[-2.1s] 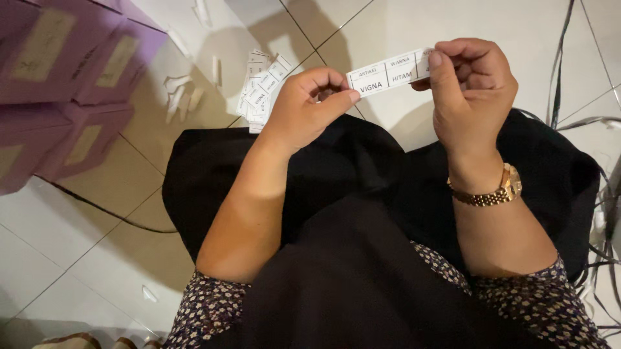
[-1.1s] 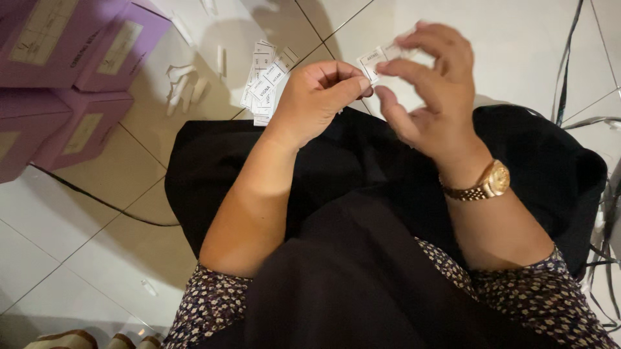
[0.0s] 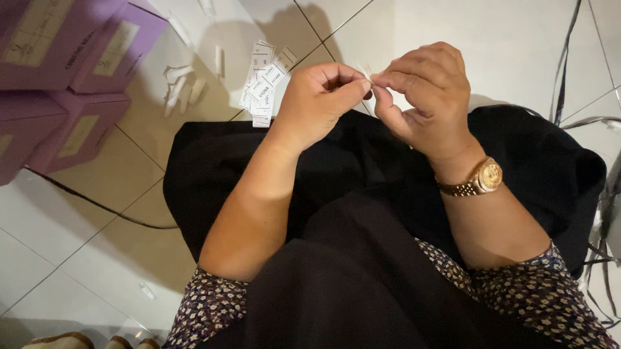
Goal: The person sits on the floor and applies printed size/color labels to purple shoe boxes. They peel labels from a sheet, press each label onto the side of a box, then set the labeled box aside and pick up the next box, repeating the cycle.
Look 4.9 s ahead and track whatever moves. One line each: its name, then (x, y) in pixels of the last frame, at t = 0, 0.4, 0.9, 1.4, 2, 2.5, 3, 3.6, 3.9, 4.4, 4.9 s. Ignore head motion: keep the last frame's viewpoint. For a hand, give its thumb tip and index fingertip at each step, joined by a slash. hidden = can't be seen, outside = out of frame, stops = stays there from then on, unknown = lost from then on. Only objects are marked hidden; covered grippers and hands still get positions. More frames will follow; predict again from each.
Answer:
white printed label: (370, 78) (404, 63) (503, 1) (427, 27) (349, 28) (328, 26) (289, 71) (323, 133) (309, 134) (359, 102) (375, 106)
purple shoe box: hidden hidden hidden hidden outside outside outside outside (399, 27) (410, 27) (434, 34)
white label backing paper: hidden (372, 77) (338, 94) hidden hidden hidden hidden hidden hidden hidden hidden
left hand: (364, 84)/(367, 85) (356, 94)/(353, 94) (338, 115)/(327, 105) (348, 102)/(338, 77) (349, 47)/(347, 55) (329, 44)/(322, 48) (263, 98)/(257, 108) (289, 154)/(287, 162) (281, 150)/(281, 146) (318, 126)/(313, 129) (330, 130)/(320, 138)
right hand: (377, 85)/(379, 81) (424, 49)/(422, 53) (541, 16)/(529, 15) (459, 30)/(456, 34) (357, 91)/(357, 66) outside unknown

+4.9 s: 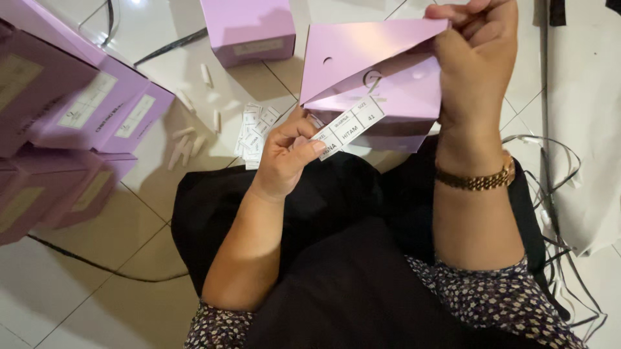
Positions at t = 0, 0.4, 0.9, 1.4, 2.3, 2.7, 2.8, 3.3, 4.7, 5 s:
white printed label: (346, 127) (320, 100) (302, 81) (272, 72) (282, 107) (237, 81) (221, 88) (194, 88) (304, 127) (295, 121)
purple shoe box: (374, 82) (349, 73) (337, 70) (327, 66) (352, 74) (318, 70) (309, 73) (402, 90) (369, 75) (363, 78)
left hand: (319, 146)/(312, 154) (295, 125)/(296, 128) (280, 114)/(281, 112) (254, 103)/(255, 95) (268, 128)/(267, 131) (234, 115)/(246, 71) (223, 112)/(236, 71) (225, 116)/(231, 122) (288, 144)/(288, 148) (281, 141)/(279, 145)
right hand: (435, 24)/(463, 3) (425, 18)/(433, 9) outside/(373, 11) outside/(363, 7) (410, 92)/(408, 56) (331, 154)/(371, 62) (318, 136)/(359, 66) (493, 75)/(460, 47) (411, 63)/(397, 32) (387, 87)/(402, 42)

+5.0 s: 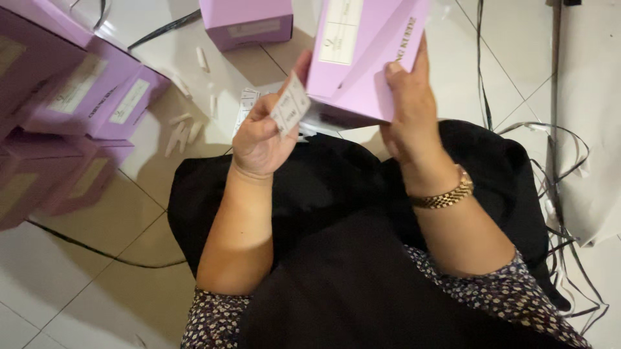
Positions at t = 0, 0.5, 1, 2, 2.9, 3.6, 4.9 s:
white printed label: (290, 104) (262, 94) (225, 83) (270, 128) (192, 57) (194, 54) (266, 57)
purple shoe box: (364, 58) (345, 53) (323, 75) (370, 77) (290, 101) (282, 94) (344, 63)
left hand: (275, 125)/(273, 129) (254, 119)/(267, 98) (224, 104)/(234, 107) (262, 144)/(267, 145) (206, 76)/(219, 56) (204, 75)/(223, 53) (258, 82)/(265, 75)
right hand: (389, 67)/(407, 18) (400, 50)/outside (342, 9)/outside (428, 44)/(423, 7) (317, 132)/(349, 83) (299, 133)/(307, 100) (417, 27)/(413, 1)

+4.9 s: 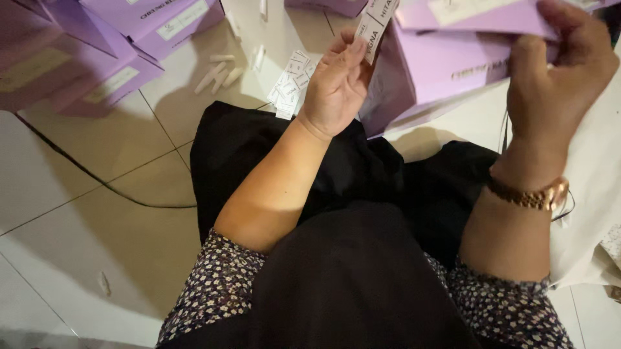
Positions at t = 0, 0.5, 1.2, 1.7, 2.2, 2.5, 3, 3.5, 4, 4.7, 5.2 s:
white printed label: (376, 21) (387, 12) outside (287, 13) (271, 25) outside (407, 26) (417, 30) (431, 42) (426, 40) (474, 74)
purple shoe box: (451, 53) (472, 51) (427, 35) (420, 68) (422, 48) (449, 65) (513, 107) (504, 117) (507, 110) (496, 118) (507, 135)
left hand: (356, 44)/(365, 40) (356, 47)/(360, 41) (291, 14)/(304, 17) (302, 32)/(345, 1) (286, 25)/outside (360, 53)/(350, 13) (415, 93)/(396, 47) (416, 137)/(404, 54) (422, 131)/(420, 59) (416, 128)/(412, 58) (423, 134)/(447, 88)
right hand: (535, 41)/(542, 14) (570, 14)/(561, 4) (459, 86)/(545, 29) (338, 117)/(333, 78) (412, 117)/(462, 86) (438, 137)/(478, 121) (459, 168)/(547, 111) (466, 177)/(524, 128) (481, 159)/(523, 121) (455, 174)/(486, 142) (491, 175)/(495, 158)

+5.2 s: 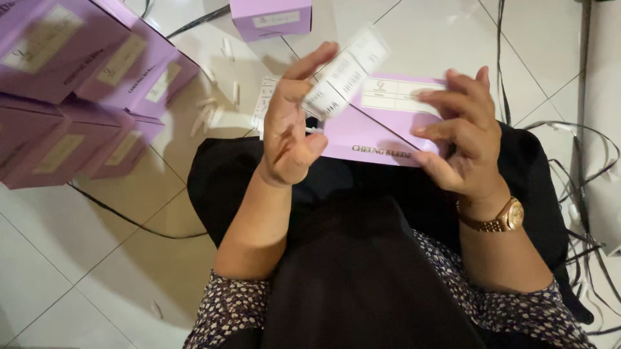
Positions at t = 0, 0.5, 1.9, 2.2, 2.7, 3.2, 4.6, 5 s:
white printed label: (345, 75) (379, 112) (404, 118) (401, 131) (412, 105) (416, 120) (396, 127) (394, 128)
purple shoe box: (388, 118) (397, 136) (397, 136) (397, 136) (397, 136) (397, 136) (396, 122) (402, 122)
left hand: (326, 135)/(325, 93) (346, 126)/(350, 119) (357, 127)/(352, 73) (354, 129)/(349, 82) (366, 118)/(356, 80) (369, 131)/(363, 128) (360, 135)/(354, 136) (359, 135)/(353, 135)
right hand: (411, 154)/(420, 135) (431, 91)/(432, 75) (449, 110)/(453, 116) (445, 126)/(445, 136) (463, 95)/(464, 95) (468, 111)/(466, 109) (427, 116)/(440, 126) (424, 115)/(437, 127)

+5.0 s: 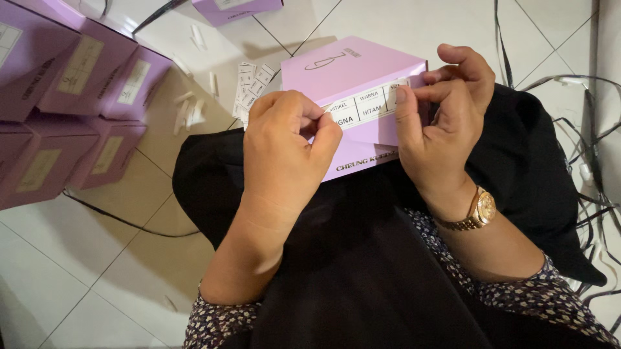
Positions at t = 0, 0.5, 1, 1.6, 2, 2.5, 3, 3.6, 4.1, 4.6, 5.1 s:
white printed label: (366, 106) (367, 104) (363, 107) (355, 103) (350, 99) (345, 101) (364, 77) hidden hidden hidden hidden
purple shoe box: (356, 105) (355, 106) (354, 105) (339, 104) (338, 102) (334, 102) (341, 83) outside outside hidden hidden
left hand: (326, 119)/(318, 120) (328, 117)/(319, 118) (326, 118)/(317, 117) (325, 112)/(269, 81) (316, 123)/(305, 85) (304, 115)/(297, 64) (275, 98)/(271, 24) (205, 31)/(206, 29) (202, 36)/(195, 29) (194, 33)/(199, 30) (216, 26)/(218, 24)
right hand: (400, 87)/(415, 99) (397, 90)/(415, 96) (390, 92)/(443, 56) (379, 87)/(403, 64) (390, 83)/(392, 55) (363, 167)/(373, 57) (388, 145)/(386, 37) outside outside (279, 82)/(273, 61) (279, 80)/(281, 73)

